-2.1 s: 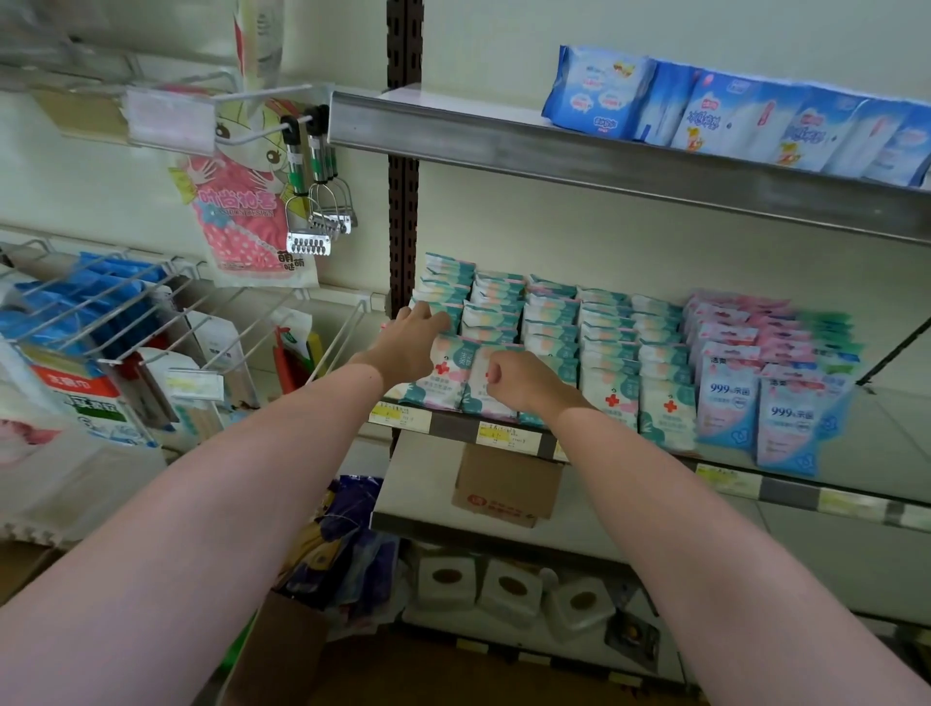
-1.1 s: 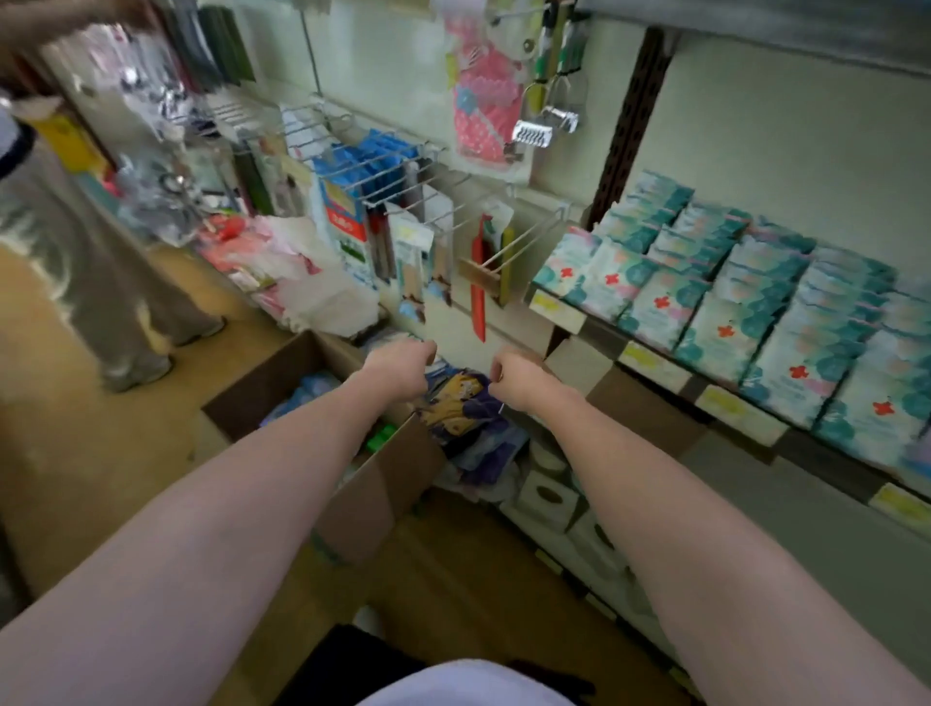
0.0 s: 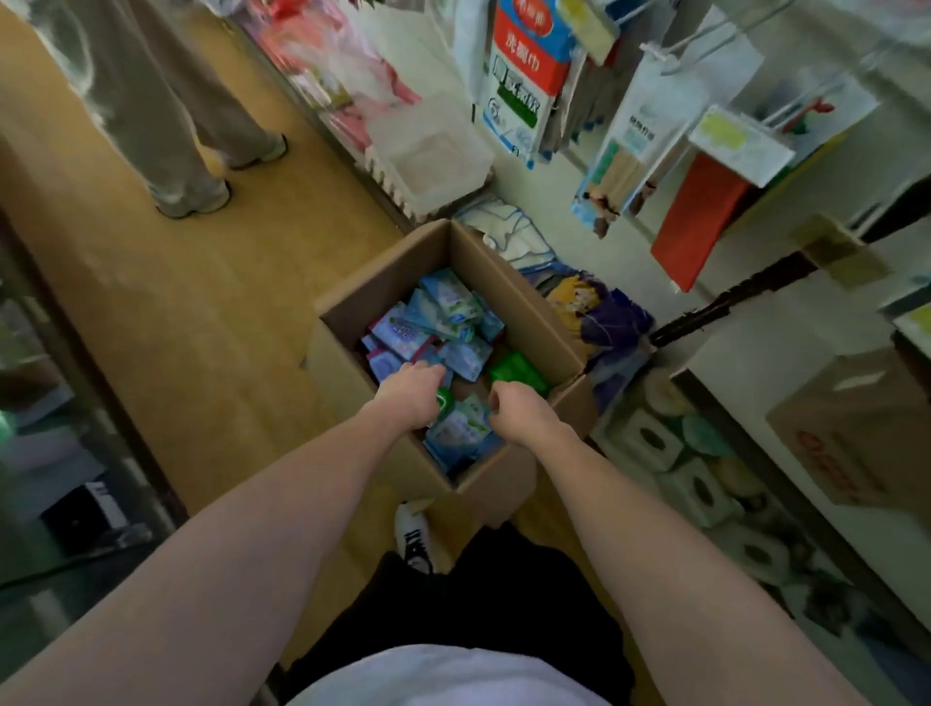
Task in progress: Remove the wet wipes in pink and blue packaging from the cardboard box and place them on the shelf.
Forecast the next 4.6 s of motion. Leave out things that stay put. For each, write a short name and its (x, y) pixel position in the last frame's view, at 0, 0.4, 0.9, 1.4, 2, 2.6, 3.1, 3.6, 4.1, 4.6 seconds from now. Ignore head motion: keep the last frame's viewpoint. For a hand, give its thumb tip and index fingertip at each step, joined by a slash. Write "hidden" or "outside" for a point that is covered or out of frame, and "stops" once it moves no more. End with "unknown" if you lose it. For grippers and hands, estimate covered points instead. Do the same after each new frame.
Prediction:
blue and green wet wipes pack: (460, 431) (460, 431) (460, 431) (465, 423) (449, 402) (522, 401) (842, 543) outside outside outside
blue and green wet wipes pack: hidden hidden (492, 407) (493, 424) (481, 388) (580, 423) outside outside outside outside
left hand: (427, 397)/(435, 384) (441, 406)/(445, 390) (467, 423)/(467, 386) (442, 414)/(450, 408) (439, 379)/(438, 374) (525, 376)/(542, 367) (906, 533)/(923, 519) outside outside outside
right hand: (496, 414)/(496, 411) (497, 401)/(495, 394) (501, 410)/(498, 395) (484, 428)/(497, 401) (491, 386)/(491, 381) (590, 419)/(601, 387) outside outside outside outside

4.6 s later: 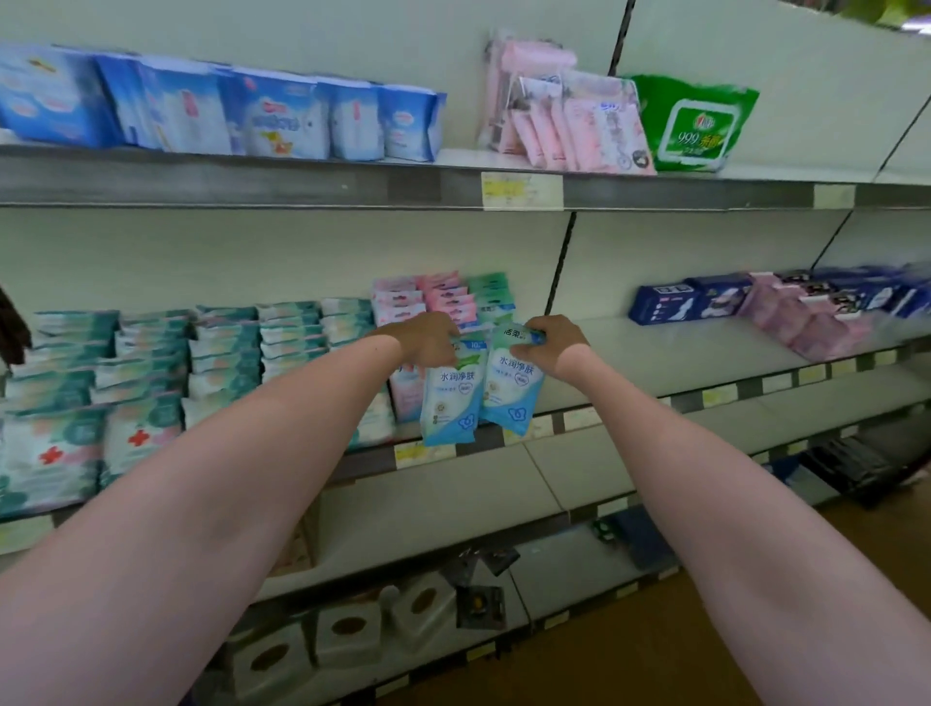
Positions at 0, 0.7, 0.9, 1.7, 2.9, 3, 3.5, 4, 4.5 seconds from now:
blue and green wet wipes pack: (454, 393) (482, 381) (499, 379) (512, 373) stops
blue and green wet wipes pack: (512, 381) (518, 358) (519, 361) hidden hidden hidden hidden hidden hidden
left hand: (454, 356)/(455, 328) (487, 348)/(473, 321) (501, 348)/(481, 320) (495, 327)/(501, 308) outside outside outside outside outside
right hand: (513, 347)/(526, 325) (507, 334)/(507, 315) (519, 336)/(513, 306) (534, 323)/(528, 313) outside outside outside outside outside

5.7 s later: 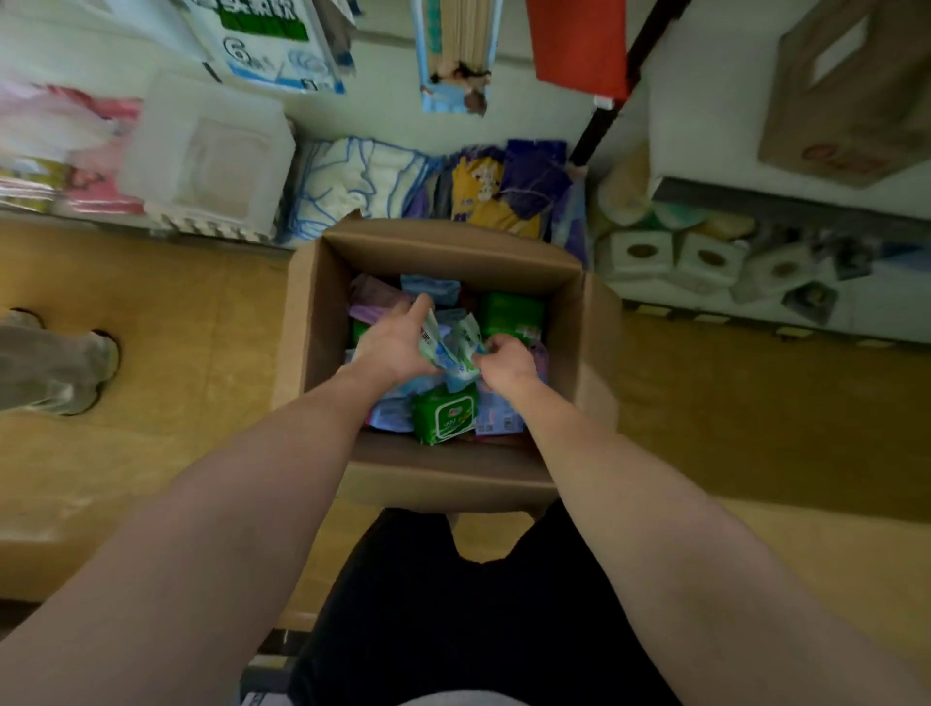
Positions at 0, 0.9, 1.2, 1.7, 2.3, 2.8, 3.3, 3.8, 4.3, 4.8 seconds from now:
blue and green wet wipes pack: (441, 344) (753, 333) outside outside outside outside outside outside outside (784, 370)
blue and green wet wipes pack: (464, 352) (834, 299) outside outside outside outside outside outside outside outside
left hand: (444, 375)/(427, 306) (787, 305)/(792, 287) outside outside outside outside outside outside outside outside
right hand: (474, 355)/(479, 358) (902, 298)/(879, 267) outside outside outside outside outside outside outside outside

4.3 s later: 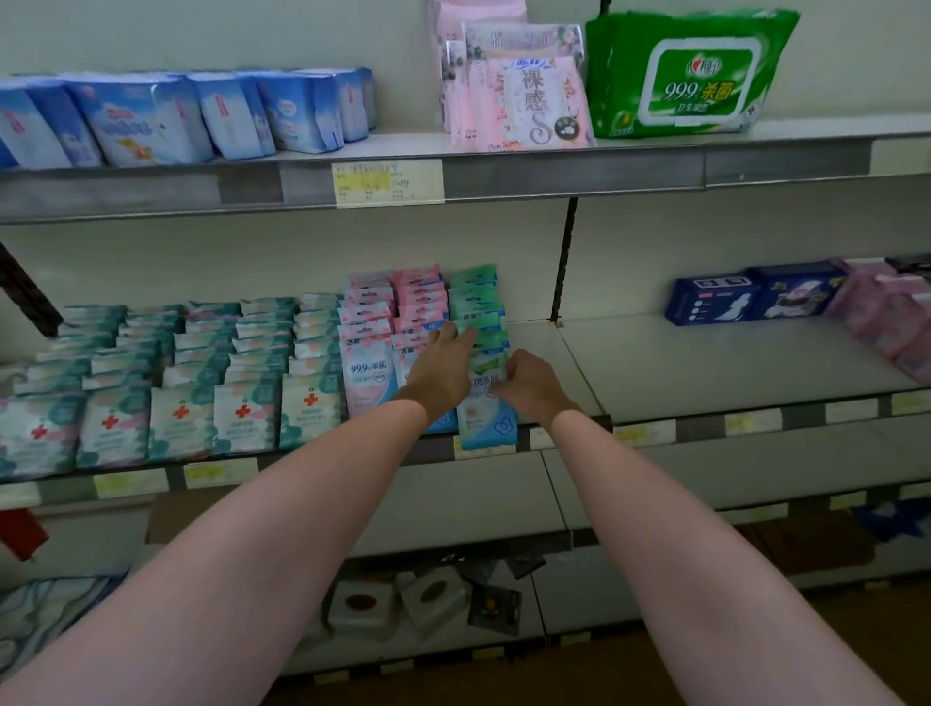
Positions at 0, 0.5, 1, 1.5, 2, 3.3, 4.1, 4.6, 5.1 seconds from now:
blue and green wet wipes pack: (487, 413) (515, 705) (515, 705) (515, 705) (515, 705) (515, 705) outside (618, 644) (563, 525)
left hand: (455, 378)/(469, 333) (473, 411)/(480, 362) (468, 399)/(470, 370) (447, 437)/(452, 422) (447, 553)/(455, 538) outside/(536, 696) outside (614, 681)/(602, 618) (587, 545)/(549, 490)
right hand: (491, 387)/(504, 374) (502, 394)/(502, 387) (506, 392)/(506, 389) (492, 454)/(489, 448) (492, 584)/(490, 577) outside outside (652, 680)/(651, 656) (593, 533)/(602, 511)

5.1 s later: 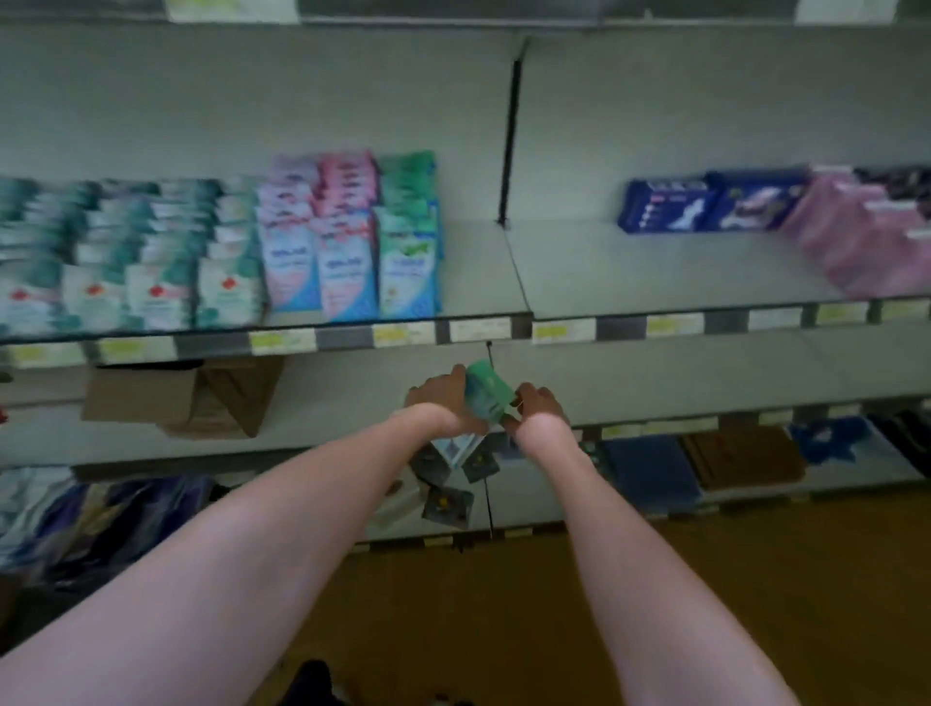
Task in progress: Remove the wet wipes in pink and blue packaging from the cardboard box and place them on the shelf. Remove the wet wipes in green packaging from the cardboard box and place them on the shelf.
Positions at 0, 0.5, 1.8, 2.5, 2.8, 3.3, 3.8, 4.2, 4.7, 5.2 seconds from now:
blue and green wet wipes pack: (474, 412) (362, 339) (360, 281) (386, 275) (389, 274) (404, 279) (407, 275) (399, 275) stops
left hand: (491, 428)/(465, 380) (388, 348)/(340, 282) (374, 236)/(364, 232) (397, 238)/(384, 225) (395, 256)/(386, 226) (406, 278)/(397, 221) (402, 269)/(404, 208) (354, 258)/(355, 197) (193, 344)/(190, 309) outside
right hand: (501, 419)/(514, 402) (393, 326)/(405, 322) (417, 265)/(424, 259) (406, 258)/(404, 261) (404, 256)/(407, 261) (440, 264)/(440, 271) (442, 263)/(439, 269) (403, 261)/(407, 260) (223, 338)/(230, 331) outside

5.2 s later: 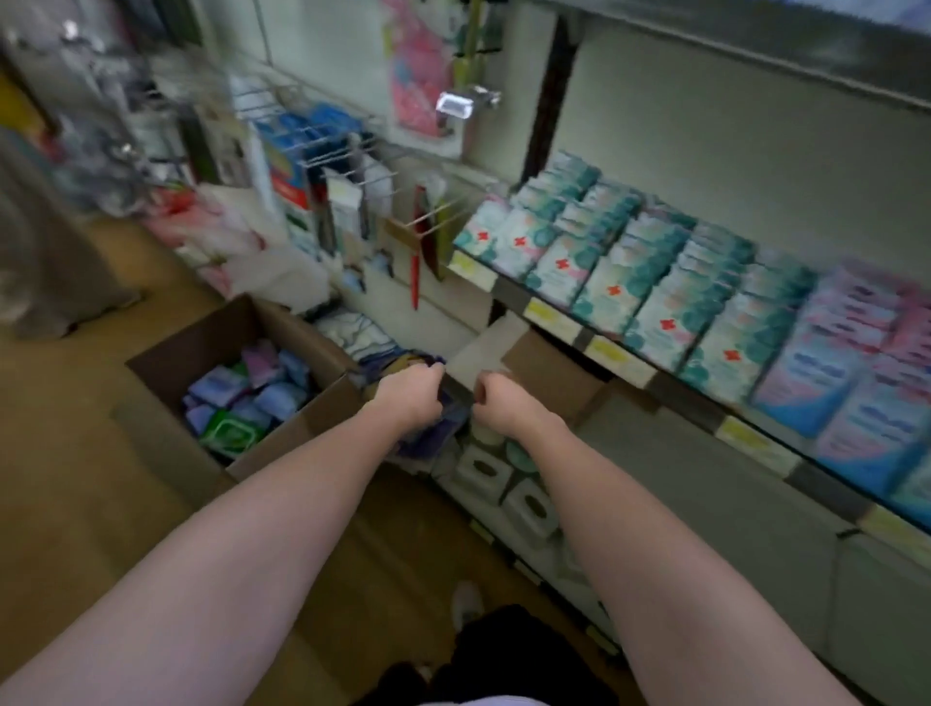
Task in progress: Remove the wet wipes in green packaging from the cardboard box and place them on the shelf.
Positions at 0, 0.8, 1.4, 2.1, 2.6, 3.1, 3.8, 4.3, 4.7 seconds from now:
green wet wipes pack with white lid outline: (230, 434) (230, 434) (230, 434) (245, 435) (254, 416) (270, 340) (471, 335) (757, 405) outside
left hand: (440, 400)/(441, 381) (268, 394)/(256, 389) (221, 410)/(220, 398) (224, 430)/(235, 410) (237, 410)/(238, 398) (259, 341)/(275, 316) (447, 334)/(493, 301) (710, 369)/(745, 336) (858, 357)/(879, 339)
right hand: (479, 407)/(479, 405) (301, 384)/(301, 382) (258, 390)/(267, 386) (262, 431)/(274, 425) (271, 405)/(279, 399) (284, 345)/(307, 323) (456, 347)/(516, 323) (752, 410)/(825, 408) outside

